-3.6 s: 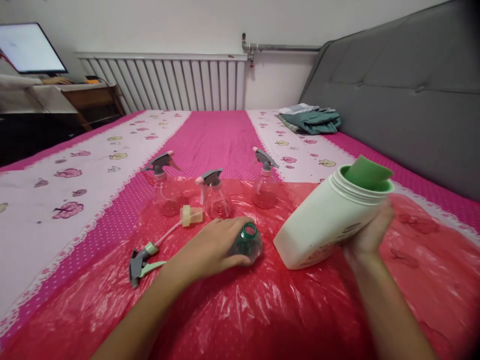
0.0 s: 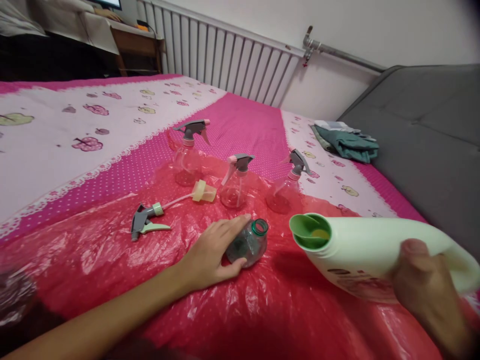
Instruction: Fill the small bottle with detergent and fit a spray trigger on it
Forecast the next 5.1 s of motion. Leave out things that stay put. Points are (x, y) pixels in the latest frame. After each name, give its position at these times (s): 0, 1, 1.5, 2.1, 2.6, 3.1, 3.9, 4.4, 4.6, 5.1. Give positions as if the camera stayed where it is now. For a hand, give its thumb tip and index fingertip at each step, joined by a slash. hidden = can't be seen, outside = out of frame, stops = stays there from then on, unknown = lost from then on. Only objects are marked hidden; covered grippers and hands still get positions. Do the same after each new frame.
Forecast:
left hand: (241, 258)/(251, 217) (249, 265)/(259, 229) stops

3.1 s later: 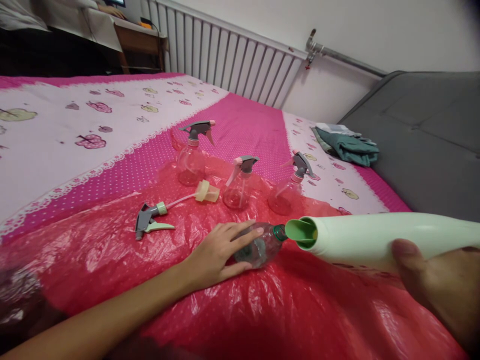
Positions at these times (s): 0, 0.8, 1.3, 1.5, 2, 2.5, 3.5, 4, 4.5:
right hand: (389, 238)/(407, 246) (386, 234)/(401, 244) (386, 234)/(397, 243) (385, 234)/(397, 245) (385, 235)/(400, 245) (385, 235)/(398, 238) (385, 235)/(398, 245) (387, 236)/(414, 256) (390, 230)/(397, 247)

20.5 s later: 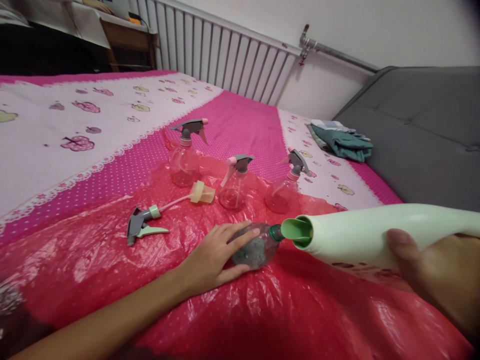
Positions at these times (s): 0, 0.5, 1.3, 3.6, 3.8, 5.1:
small clear green bottle: (254, 246) (255, 246) (255, 246) (248, 241) (246, 239) (237, 225)
white detergent jug with green spout: (385, 237) (386, 238) (386, 240) hidden (330, 227) (332, 227)
left hand: (251, 266)/(260, 231) (251, 266)/(261, 231) (251, 266)/(261, 231) (236, 258)/(243, 219) (234, 254)/(238, 218) (236, 242)/(225, 202)

